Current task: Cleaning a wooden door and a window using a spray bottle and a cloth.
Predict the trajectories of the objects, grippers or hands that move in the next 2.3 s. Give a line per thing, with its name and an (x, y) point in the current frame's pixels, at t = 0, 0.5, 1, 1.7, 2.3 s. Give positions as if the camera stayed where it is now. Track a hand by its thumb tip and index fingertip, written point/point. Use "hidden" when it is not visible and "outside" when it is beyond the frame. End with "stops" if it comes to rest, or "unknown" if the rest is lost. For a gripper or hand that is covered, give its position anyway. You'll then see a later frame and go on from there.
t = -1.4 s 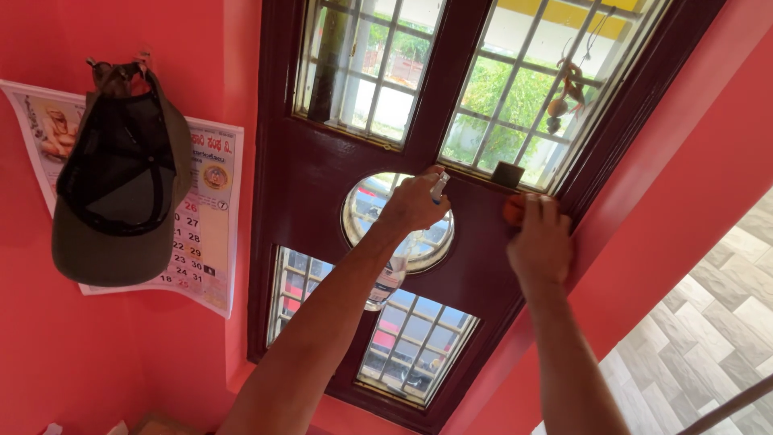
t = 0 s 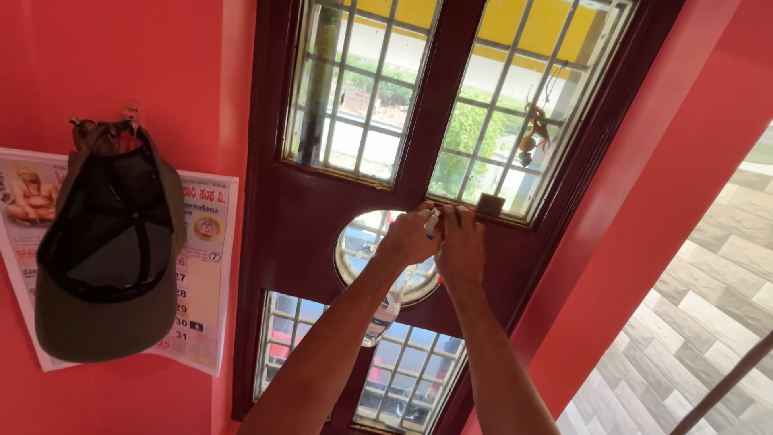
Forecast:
orange cloth: (447, 222) (514, 237) (471, 199) (540, 145) (558, 149)
right hand: (451, 242)/(452, 206) (517, 259)/(517, 222) (473, 201)/(466, 192) (531, 126)/(524, 131) (543, 144)/(537, 146)

